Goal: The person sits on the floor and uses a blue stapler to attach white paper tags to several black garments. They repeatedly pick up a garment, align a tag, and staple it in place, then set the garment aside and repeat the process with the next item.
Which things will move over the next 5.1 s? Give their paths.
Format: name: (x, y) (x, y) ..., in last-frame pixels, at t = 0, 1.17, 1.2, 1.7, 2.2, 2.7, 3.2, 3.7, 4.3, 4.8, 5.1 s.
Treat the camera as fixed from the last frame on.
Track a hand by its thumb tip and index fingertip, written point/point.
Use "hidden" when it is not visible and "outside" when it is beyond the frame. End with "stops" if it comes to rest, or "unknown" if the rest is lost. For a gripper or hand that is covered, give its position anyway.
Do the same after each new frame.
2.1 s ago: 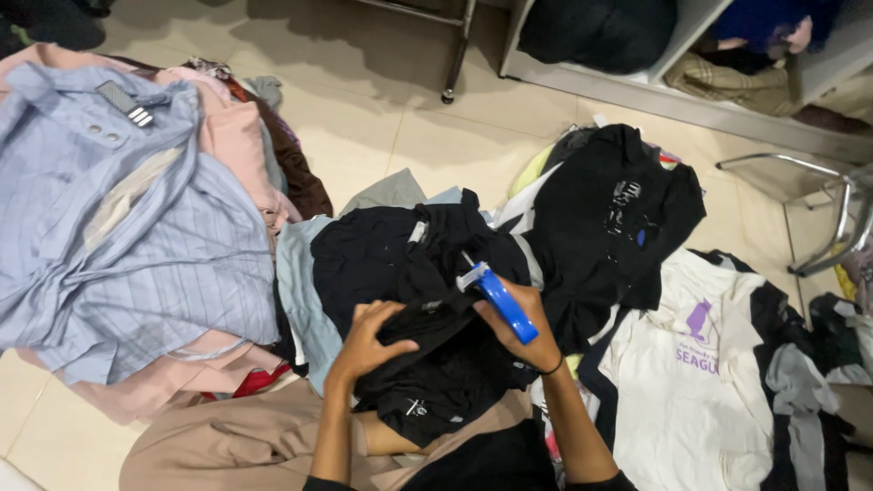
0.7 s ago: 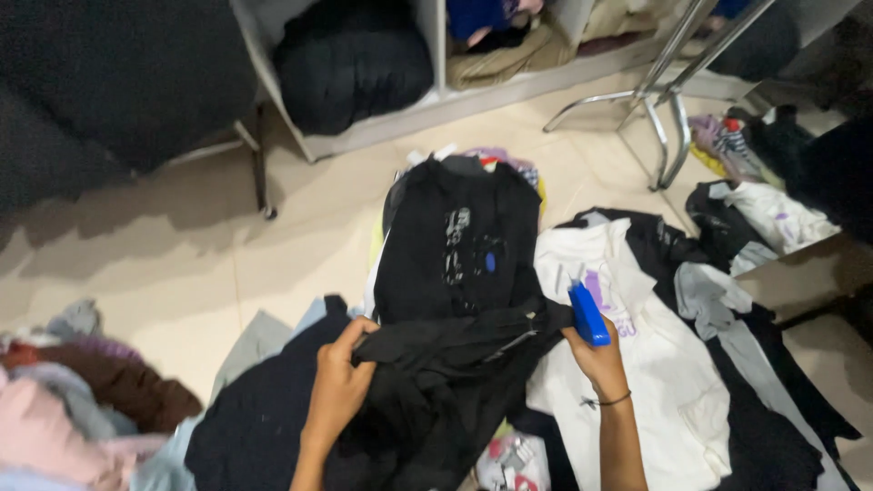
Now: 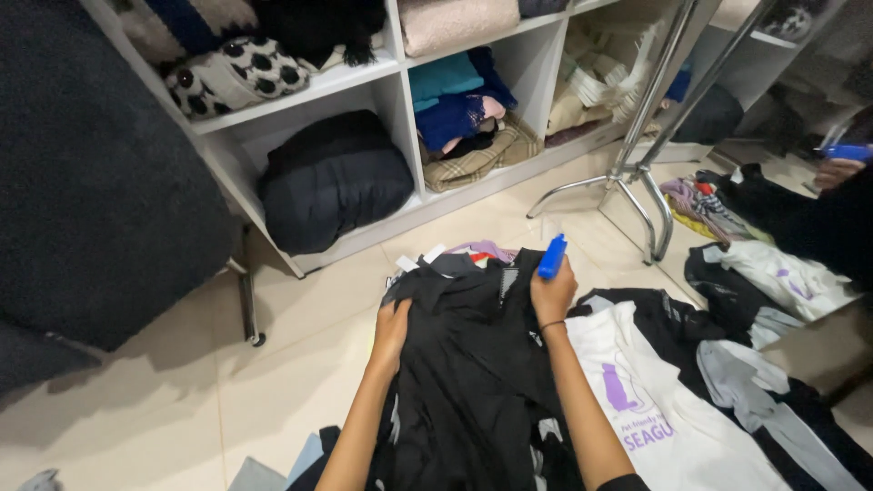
blue tagging gun: (552, 258) (487, 278) (487, 277) (491, 297) (493, 375) (486, 477) outside outside outside outside outside
black T-shirt with white lettering: (467, 375) (446, 346) (447, 349) (458, 415) (451, 444) (432, 462) outside outside outside stops
left hand: (408, 288)/(414, 292) (444, 297)/(431, 276) (444, 298)/(432, 277) (474, 343)/(450, 328) (484, 449)/(444, 394) outside outside outside outside outside outside
right hand: (542, 270)/(548, 264) (494, 283)/(494, 276) (494, 283)/(494, 275) (497, 311)/(499, 299) (484, 386)/(497, 379) outside/(491, 477) outside outside outside outside outside

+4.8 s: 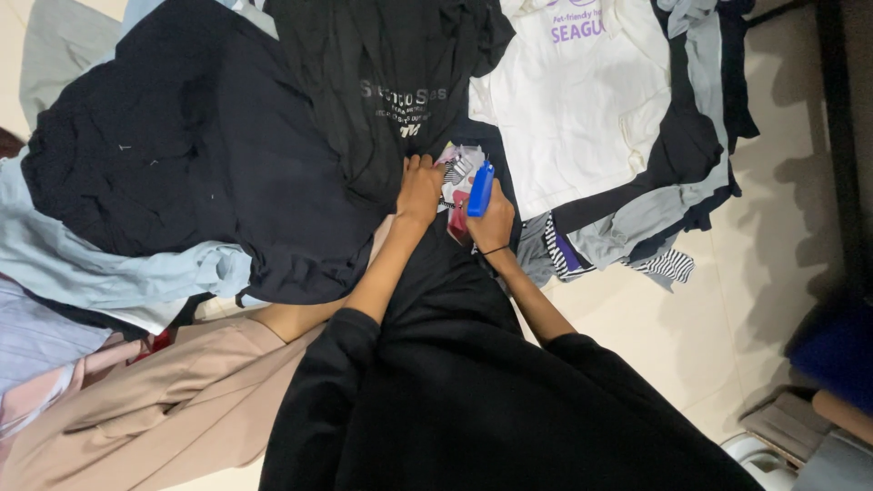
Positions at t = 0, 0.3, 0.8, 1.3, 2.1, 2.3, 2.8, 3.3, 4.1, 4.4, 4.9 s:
blue tagging gun: (480, 190) (480, 189) (474, 183) (507, 168) (325, 175) (265, 196) (226, 209) (208, 233) (225, 207) (203, 207) (219, 194)
black-and-white striped paper tag: hidden hidden (447, 168) (460, 163) (275, 196) (223, 229) (149, 259) (166, 248) (183, 238) (173, 228) (192, 219)
dark navy garment: (205, 150) (205, 150) (205, 150) (205, 150) (205, 150) (205, 150) (205, 150) (205, 150) (205, 150) (205, 150) (263, 93)
left hand: (432, 177)/(439, 173) (449, 182)/(445, 178) (451, 170)/(446, 170) (440, 171)/(432, 166) (273, 193)/(269, 186) (216, 220)/(208, 214) (143, 256)/(136, 258) (161, 247)/(154, 253) (157, 241)/(146, 242) (120, 214)/(72, 213) (117, 217)/(122, 213)
right hand: (468, 198)/(476, 183) (467, 196)/(469, 179) (445, 189)/(472, 177) (475, 162)/(487, 168) (288, 182)/(302, 178) (233, 212)/(243, 205) (197, 242)/(200, 231) (185, 274)/(189, 268) (200, 238)/(199, 210) (176, 229)/(178, 211) (196, 215)/(203, 207)

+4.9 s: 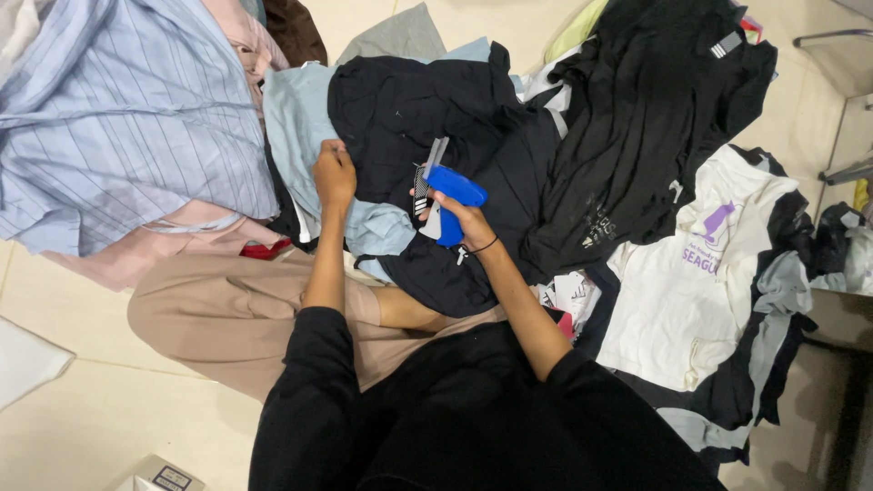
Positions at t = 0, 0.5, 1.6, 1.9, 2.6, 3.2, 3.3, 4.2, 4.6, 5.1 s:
left hand: (339, 149)/(342, 148) (376, 168)/(373, 178) (359, 165)/(370, 144) (330, 148)/(333, 126) (353, 155)/(327, 105) (332, 165)/(332, 112) (353, 167)/(337, 111) (353, 175)/(351, 176) (352, 151)/(364, 149) (316, 161)/(285, 116)
right hand: (434, 193)/(427, 190) (433, 186)/(426, 183) (432, 190)/(422, 182) (432, 192)/(423, 181) (433, 195)/(424, 179) (439, 197)/(422, 169) (443, 195)/(426, 173) (449, 195)/(428, 171) (449, 193)/(429, 173) (449, 195)/(430, 165)

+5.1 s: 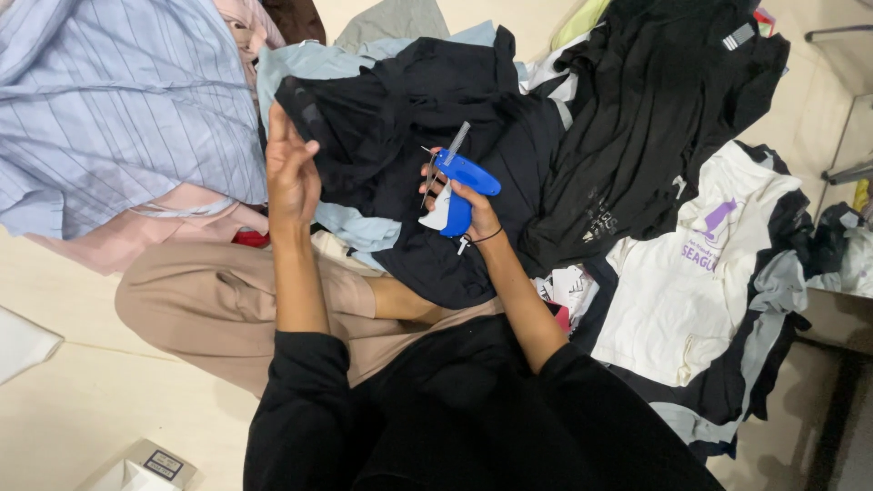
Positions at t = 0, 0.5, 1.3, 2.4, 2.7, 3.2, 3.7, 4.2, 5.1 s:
blue tagging gun: (465, 179) (462, 179) (460, 180) (461, 180) (460, 180) (449, 184) stops
black-and-white striped paper tag: (430, 180) (427, 180) (424, 181) (426, 181) (426, 181) (414, 190) stops
left hand: (313, 145)/(281, 97) (345, 146)/(317, 101) (356, 182)/(335, 156) (350, 153)/(343, 115) (359, 144)/(335, 107) (385, 149)/(371, 115) (385, 153)/(372, 118) (393, 156)/(379, 118) (388, 154)/(380, 132)
right hand: (451, 184)/(431, 152) (448, 185)/(428, 152) (446, 188)/(425, 153) (446, 186)/(426, 152) (445, 188)/(424, 153) (431, 194)/(413, 159) stops

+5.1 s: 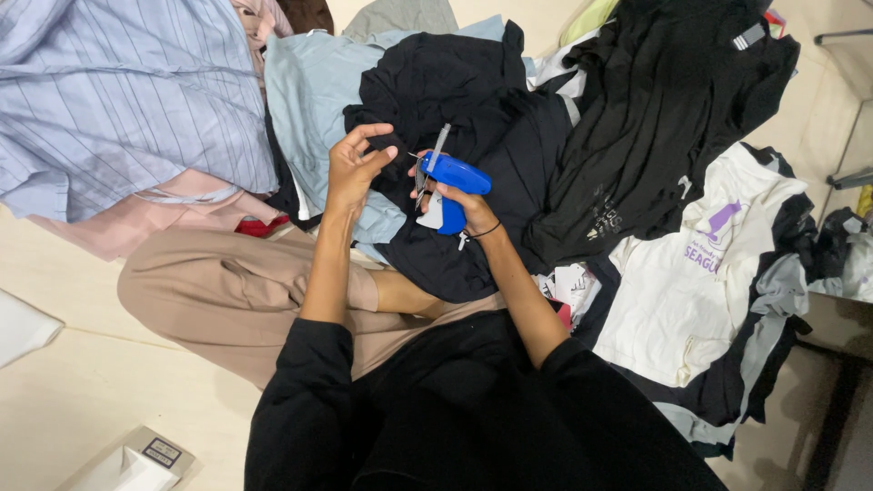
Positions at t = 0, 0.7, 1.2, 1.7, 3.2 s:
left hand: (397, 150)/(389, 128) (404, 159)/(394, 131) (405, 155)/(397, 130) (397, 153)/(392, 131) (412, 166)/(410, 158)
right hand: (435, 186)/(421, 153) (437, 190)/(420, 154) (438, 189)/(422, 154) (435, 189)/(421, 154) (428, 182)/(425, 181)

